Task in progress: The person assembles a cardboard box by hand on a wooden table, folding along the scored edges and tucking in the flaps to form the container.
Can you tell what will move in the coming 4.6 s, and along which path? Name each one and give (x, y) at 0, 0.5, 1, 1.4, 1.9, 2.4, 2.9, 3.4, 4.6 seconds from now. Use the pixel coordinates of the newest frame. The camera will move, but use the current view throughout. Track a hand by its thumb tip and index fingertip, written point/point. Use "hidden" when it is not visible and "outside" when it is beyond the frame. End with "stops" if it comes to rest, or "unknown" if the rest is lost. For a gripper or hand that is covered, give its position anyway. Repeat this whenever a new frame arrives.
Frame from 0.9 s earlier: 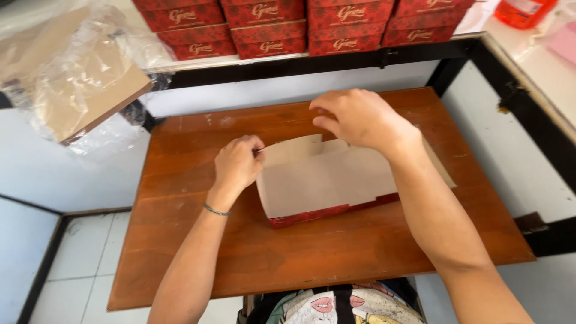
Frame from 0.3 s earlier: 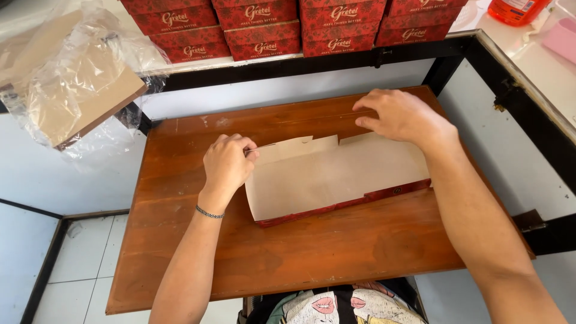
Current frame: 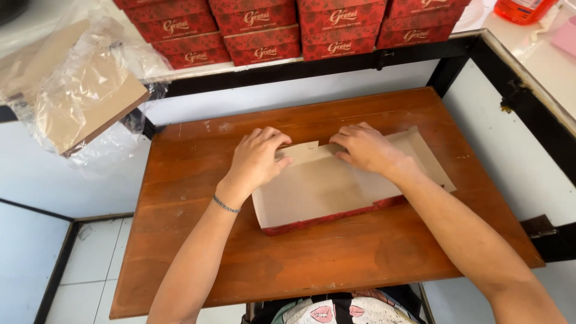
red and tan cardboard box: (347, 182) (362, 174) (374, 130) (354, 99) (373, 119) (383, 158) (359, 166) (360, 165) (366, 177)
left hand: (287, 161)/(288, 146) (307, 147)/(313, 139) (298, 128)/(298, 125) (292, 109)/(290, 108) (326, 132)/(322, 129) (305, 146)/(303, 140) (300, 147)/(299, 142) (296, 143)/(296, 140) (304, 146)/(301, 137)
right hand: (337, 156)/(336, 144) (344, 145)/(344, 143) (315, 107)/(327, 116) (330, 88)/(327, 94) (359, 110)/(380, 106) (321, 144)/(333, 130) (308, 148)/(317, 134) (336, 167)/(340, 155) (338, 180)/(337, 170)

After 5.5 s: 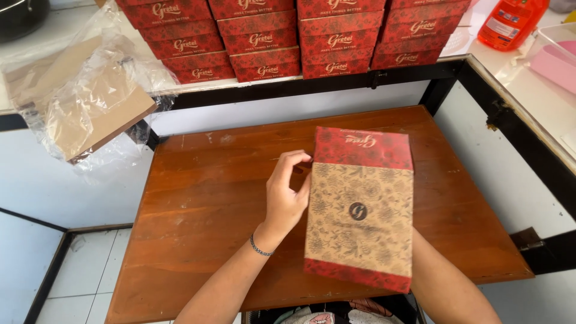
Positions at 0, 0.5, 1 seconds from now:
red and tan cardboard box: (360, 202) (312, 167) (306, 169)
left hand: (314, 169)/(310, 158) (275, 159)/(277, 158) (266, 157)/(262, 142)
right hand: (314, 159)/(311, 147) (327, 162)/(319, 158) (374, 137)/(363, 135)

